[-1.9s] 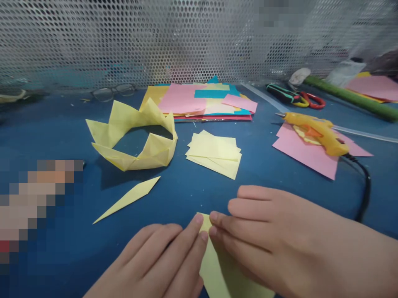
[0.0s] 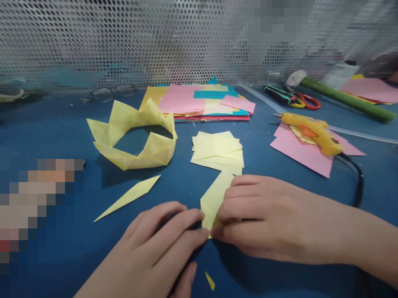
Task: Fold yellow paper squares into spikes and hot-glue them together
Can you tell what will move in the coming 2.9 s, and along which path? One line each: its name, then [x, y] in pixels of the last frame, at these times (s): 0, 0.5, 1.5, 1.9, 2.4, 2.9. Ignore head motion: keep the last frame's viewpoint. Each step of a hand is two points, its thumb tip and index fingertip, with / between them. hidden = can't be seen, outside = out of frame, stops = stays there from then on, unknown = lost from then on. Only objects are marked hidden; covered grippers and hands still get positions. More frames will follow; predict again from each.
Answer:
left hand: [190, 249]/[209, 238] [188, 256]/[209, 249] [185, 255]/[206, 236] [185, 250]/[209, 229] [194, 259]/[208, 240] [199, 259]/[212, 234]
right hand: [224, 233]/[223, 242] [223, 228]/[222, 236] [214, 227]/[218, 231] [210, 225]/[219, 227] [216, 217]/[232, 218] [215, 209]/[238, 211]

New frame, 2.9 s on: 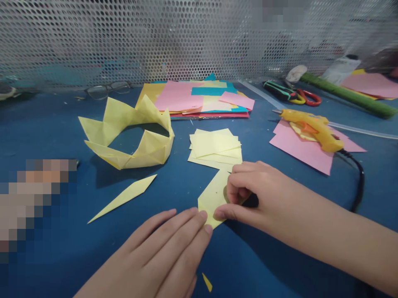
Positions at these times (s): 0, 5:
partly folded yellow paper square: [217, 199] [239, 251]
right hand: [212, 210]/[237, 211] [222, 226]/[227, 244]

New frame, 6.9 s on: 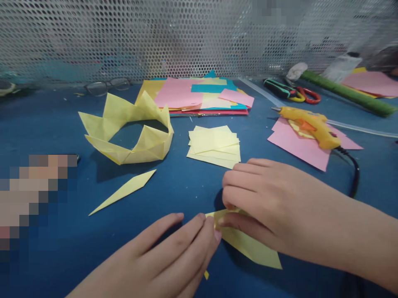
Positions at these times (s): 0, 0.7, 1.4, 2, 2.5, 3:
partly folded yellow paper square: [246, 237] [249, 234] [250, 235] [248, 234] [247, 235] [245, 226]
left hand: [202, 270]/[214, 230] outside/[219, 242] outside/[221, 238] outside/[222, 242] outside/[219, 241] outside/[219, 245]
right hand: [221, 210]/[241, 218] [250, 193]/[245, 190] [232, 209]/[242, 196] [233, 188]/[224, 193] [233, 207]/[228, 213] [247, 159]/[216, 166]

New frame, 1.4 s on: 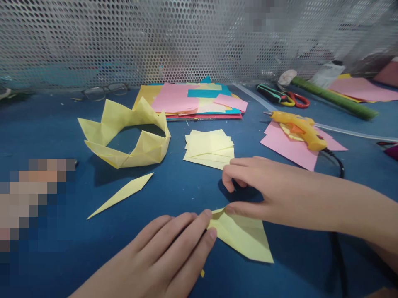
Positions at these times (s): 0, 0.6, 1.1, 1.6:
partly folded yellow paper square: [241, 232] [240, 231] [239, 232] [237, 224]
right hand: [225, 209]/[235, 196] [226, 189]/[218, 194] [227, 207]/[221, 213] [237, 162]/[209, 169]

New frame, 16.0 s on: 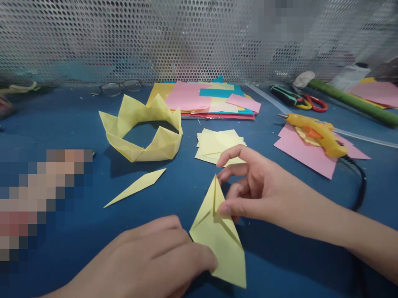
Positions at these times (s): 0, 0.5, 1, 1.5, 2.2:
partly folded yellow paper square: [219, 234] [213, 229] [210, 230] [209, 228] [204, 222]
right hand: [217, 212]/[220, 172] [216, 222]/[222, 198] [235, 232]/[229, 235] [232, 253]/[227, 258] [216, 264]/[194, 264]

